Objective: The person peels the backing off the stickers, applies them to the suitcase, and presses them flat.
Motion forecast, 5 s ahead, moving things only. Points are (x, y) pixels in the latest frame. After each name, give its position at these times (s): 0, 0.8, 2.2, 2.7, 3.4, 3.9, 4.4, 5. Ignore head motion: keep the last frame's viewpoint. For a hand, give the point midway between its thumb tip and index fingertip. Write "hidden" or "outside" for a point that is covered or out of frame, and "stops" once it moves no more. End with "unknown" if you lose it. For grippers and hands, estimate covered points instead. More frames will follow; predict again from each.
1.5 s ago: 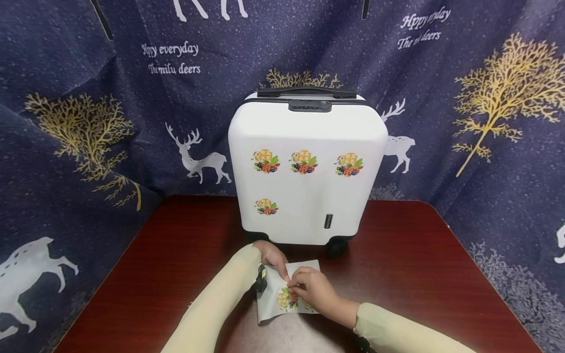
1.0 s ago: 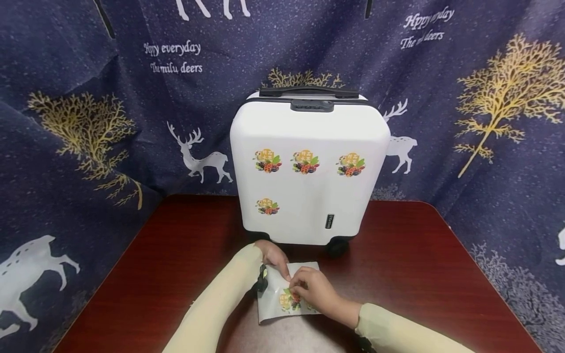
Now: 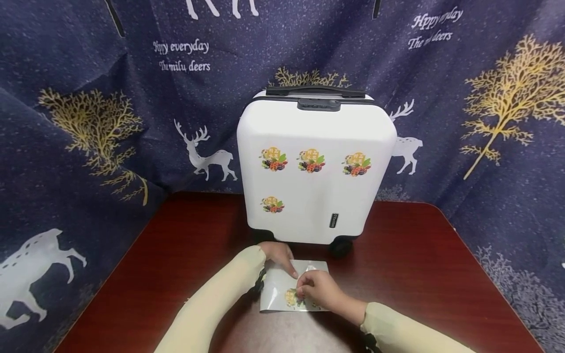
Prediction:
colorful fruit sticker: (296, 298) (295, 300) (297, 302) (301, 300) (305, 280) (305, 251) (306, 235) (307, 224)
right hand: (297, 294) (296, 296) (299, 302) (304, 298) (311, 279) (314, 251) (314, 236) (315, 225)

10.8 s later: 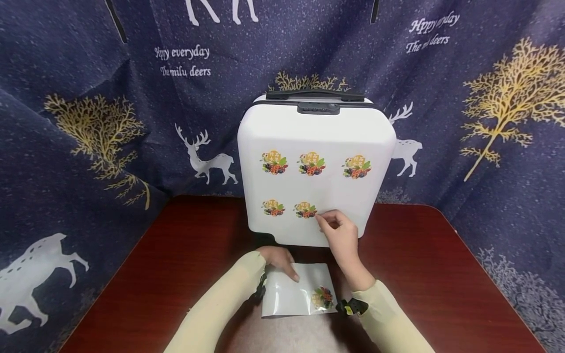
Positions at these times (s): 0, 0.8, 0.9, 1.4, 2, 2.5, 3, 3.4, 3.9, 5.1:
left hand: (295, 277) (294, 278) (295, 278) (293, 279) (292, 280) (294, 281) (306, 276) (314, 280) (314, 284) (311, 286)
right hand: (317, 218) (326, 238) (327, 241) (329, 265) (327, 282) (329, 284) (328, 284) (328, 285) (329, 286) (316, 296)

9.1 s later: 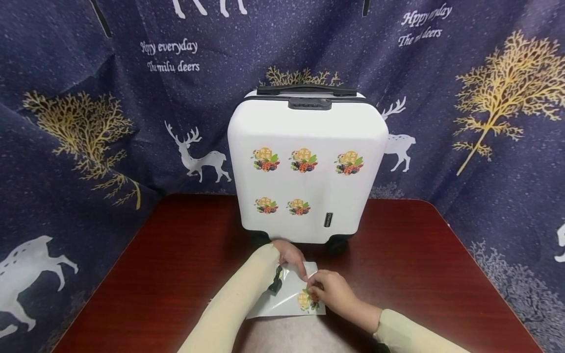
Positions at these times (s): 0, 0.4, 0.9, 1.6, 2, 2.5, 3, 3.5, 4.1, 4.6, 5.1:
colorful fruit sticker: (310, 300) (311, 302) (312, 305) (313, 307) (314, 307) (317, 308) (321, 308) (324, 291) (335, 257) (337, 235) (339, 222)
right hand: (308, 292) (311, 295) (313, 299) (316, 301) (317, 301) (320, 302) (324, 301) (330, 287) (342, 255) (345, 233) (349, 221)

